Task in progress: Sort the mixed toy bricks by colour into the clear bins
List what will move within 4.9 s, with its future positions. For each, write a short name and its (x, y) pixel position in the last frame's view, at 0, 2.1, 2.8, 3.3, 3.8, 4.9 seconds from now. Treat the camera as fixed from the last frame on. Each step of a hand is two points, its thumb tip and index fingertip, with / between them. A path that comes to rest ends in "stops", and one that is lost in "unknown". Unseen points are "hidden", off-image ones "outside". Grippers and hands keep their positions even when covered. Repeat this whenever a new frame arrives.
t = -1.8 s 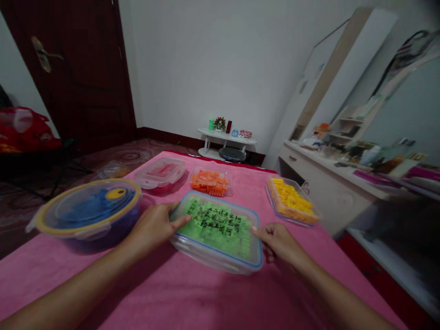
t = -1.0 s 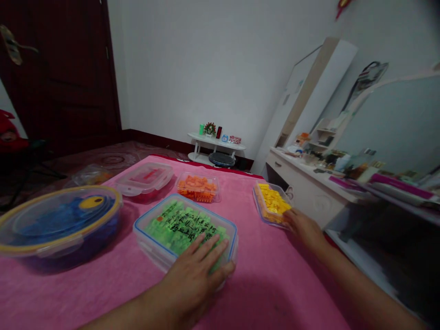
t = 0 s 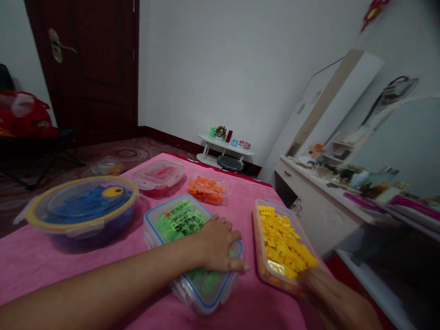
large clear rectangular bin: (192, 257) (171, 290) stops
large blue-rimmed lid with black writing: (191, 240) (172, 271) stops
shallow clear rectangular bin: (284, 247) (269, 255) stops
smaller blue-rimmed lid with black writing: hidden (272, 231) (270, 239) stops
bunch of green toy bricks: (189, 246) (175, 283) stops
bunch of yellow toy bricks: (284, 245) (271, 255) (271, 250) (273, 249) (276, 250) (272, 248)
left hand: (252, 273)/(240, 241) (240, 212)/(237, 214) (237, 221)/(233, 211) (239, 217)/(236, 214) (237, 221)/(236, 216) (235, 225)/(235, 221)
right hand: (313, 297)/(303, 293) (315, 258)/(307, 257) (309, 265)/(313, 253) (308, 266)/(306, 259) (309, 276)/(311, 263) (299, 287)/(301, 251)

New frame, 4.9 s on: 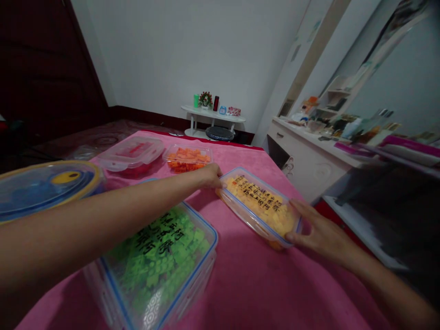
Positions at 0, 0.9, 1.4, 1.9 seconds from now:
large clear rectangular bin: (153, 266) (153, 266) (154, 250) (171, 245)
large blue-rimmed lid with black writing: (155, 246) (155, 246) (154, 234) (173, 231)
shallow clear rectangular bin: (258, 214) (265, 210) (256, 204) (248, 177)
smaller blue-rimmed lid with black writing: (260, 201) (266, 199) (258, 194) (250, 169)
bunch of green toy bricks: (157, 257) (157, 257) (154, 241) (171, 237)
bunch of yellow toy bricks: (259, 207) (265, 205) (257, 201) (249, 174)
left hand: (223, 192)/(223, 188) (244, 185)/(243, 171) (133, 328)/(176, 302) (143, 260)/(175, 245)
right hand: (286, 235)/(289, 205) (282, 210)/(278, 210) (268, 233)/(274, 200) (256, 192)/(255, 175)

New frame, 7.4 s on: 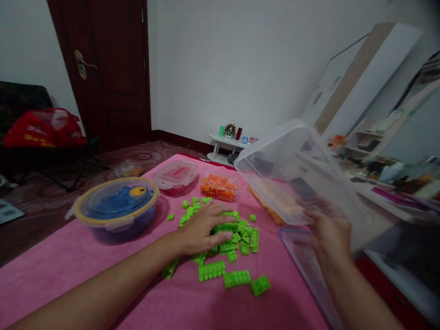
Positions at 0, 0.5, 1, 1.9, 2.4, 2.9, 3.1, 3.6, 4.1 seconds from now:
large clear rectangular bin: (296, 176) (324, 227) (359, 289) (345, 285) (352, 297) (353, 298) (352, 297) (350, 293) (352, 296)

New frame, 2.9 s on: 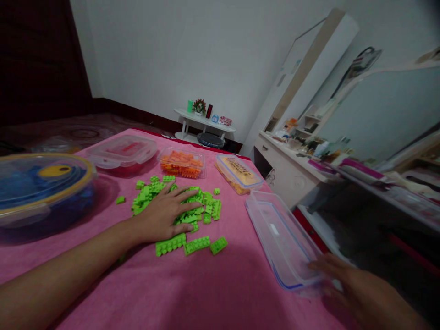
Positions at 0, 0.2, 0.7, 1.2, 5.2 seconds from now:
large clear rectangular bin: (285, 238) (285, 238) (283, 235) (284, 237) (236, 219)
shallow clear rectangular bin: (238, 177) (238, 177) (238, 177) (238, 177) (171, 212)
smaller blue-rimmed lid with black writing: (239, 170) (239, 170) (239, 170) (239, 170) (179, 192)
bunch of yellow toy bricks: (238, 175) (238, 175) (238, 175) (238, 175) (173, 203)
right hand: (326, 281)/(311, 258) (311, 266)/(299, 234) (273, 233)/(268, 225) (270, 231)/(265, 231) (186, 231)/(176, 217)

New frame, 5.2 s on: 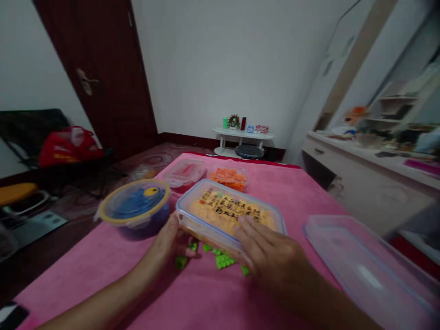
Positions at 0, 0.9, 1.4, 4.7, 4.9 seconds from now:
shallow clear rectangular bin: (227, 229) (233, 232) (233, 233) (224, 219) (220, 220)
smaller blue-rimmed lid with black writing: (230, 210) (247, 180) (247, 185) (226, 204) (222, 204)
bunch of yellow toy bricks: (227, 220) (233, 226) (232, 228) (221, 219) (218, 220)
left hand: (182, 216)/(194, 211) (194, 210)/(199, 195) (194, 221)/(197, 199) unknown
right hand: (244, 251)/(232, 235) (272, 173)/(269, 179) (271, 185)/(265, 184) (243, 223)/(241, 211) (242, 223)/(240, 214)

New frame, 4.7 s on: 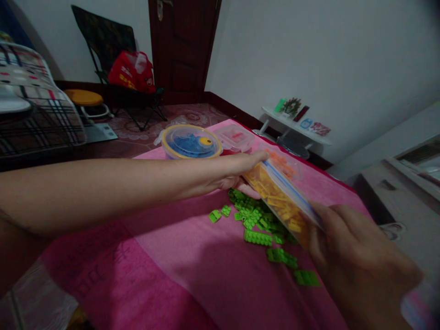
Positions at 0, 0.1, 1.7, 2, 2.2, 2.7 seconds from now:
shallow clear rectangular bin: (282, 204) (278, 202) (293, 185) (283, 171) (283, 170) (284, 179)
smaller blue-rimmed lid with black writing: (292, 190) (288, 188) outside outside (433, 218) (351, 203)
bunch of yellow toy bricks: (278, 202) (276, 201) (293, 179) (278, 173) (280, 171) (278, 182)
right hand: (311, 219)/(312, 206) (311, 220)/(310, 209) outside outside unknown

